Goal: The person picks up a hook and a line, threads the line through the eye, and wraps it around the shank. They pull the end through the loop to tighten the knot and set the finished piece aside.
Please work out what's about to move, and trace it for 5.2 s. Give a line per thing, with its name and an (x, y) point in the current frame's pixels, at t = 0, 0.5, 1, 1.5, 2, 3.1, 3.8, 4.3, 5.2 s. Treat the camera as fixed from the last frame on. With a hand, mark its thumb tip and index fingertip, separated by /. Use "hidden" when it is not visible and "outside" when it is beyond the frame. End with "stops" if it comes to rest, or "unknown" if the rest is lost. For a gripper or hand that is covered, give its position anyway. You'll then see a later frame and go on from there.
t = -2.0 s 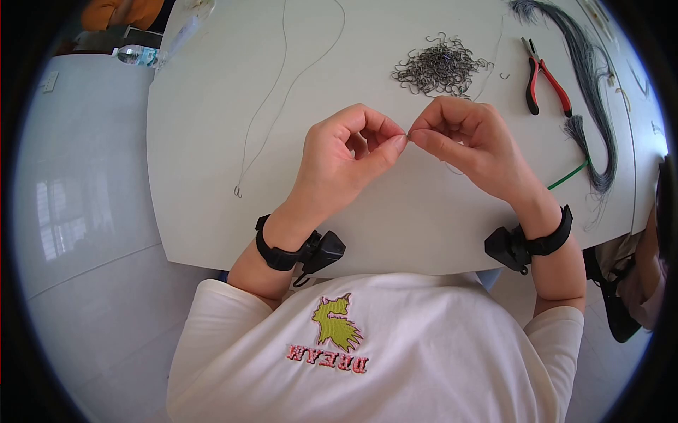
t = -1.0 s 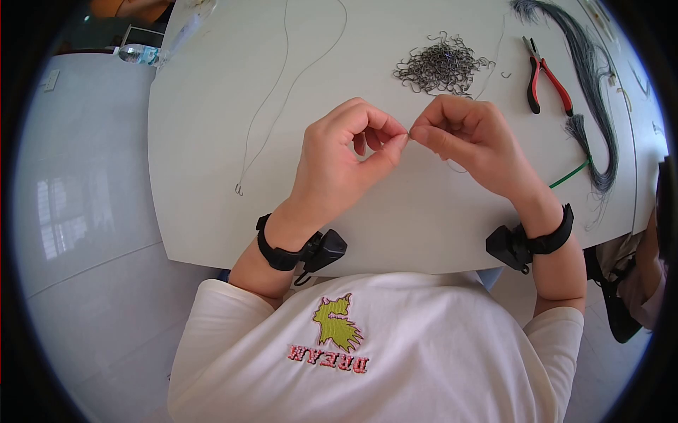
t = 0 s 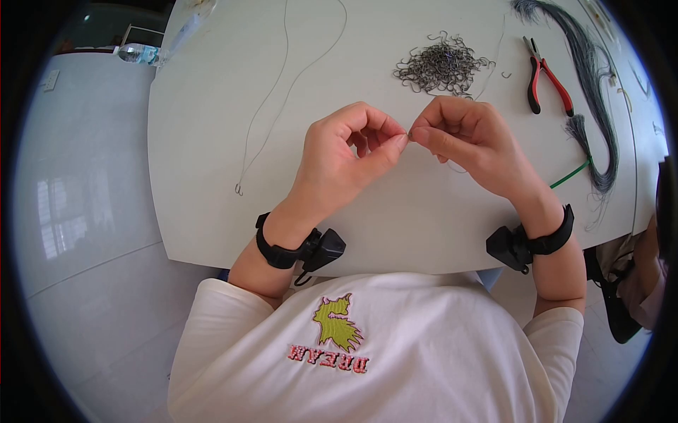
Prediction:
thin gray fishing line: (488, 80) (488, 81) (489, 81) (488, 81) (488, 81) (489, 81) (491, 79) (491, 80) (383, 171)
left hand: (398, 140)/(393, 138) (399, 140)/(393, 137) (400, 141)/(396, 137) (401, 141)/(395, 135) (400, 140)/(396, 136) (401, 142)/(397, 139) (399, 134)/(398, 133) (395, 122)/(399, 125) (313, 195)/(303, 198)
right hand: (418, 134)/(420, 140) (418, 133)/(419, 140) (421, 134)/(421, 141) (419, 132)/(418, 140) (420, 132)/(419, 139) (425, 137)/(425, 136) (431, 136)/(425, 118) (429, 134)/(429, 130) (465, 149)/(466, 144)

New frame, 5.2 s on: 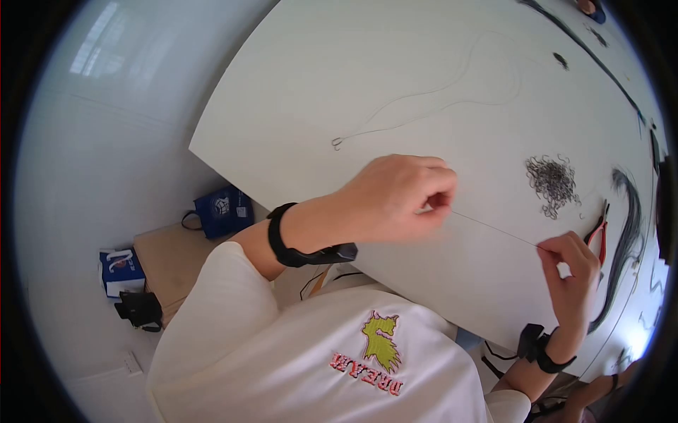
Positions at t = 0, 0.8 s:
thin gray fishing line: (496, 229) (396, 97)
left hand: (439, 209)/(432, 206) (314, 132)/(322, 125)
right hand: (545, 251)/(549, 250) (558, 90)/(551, 74)

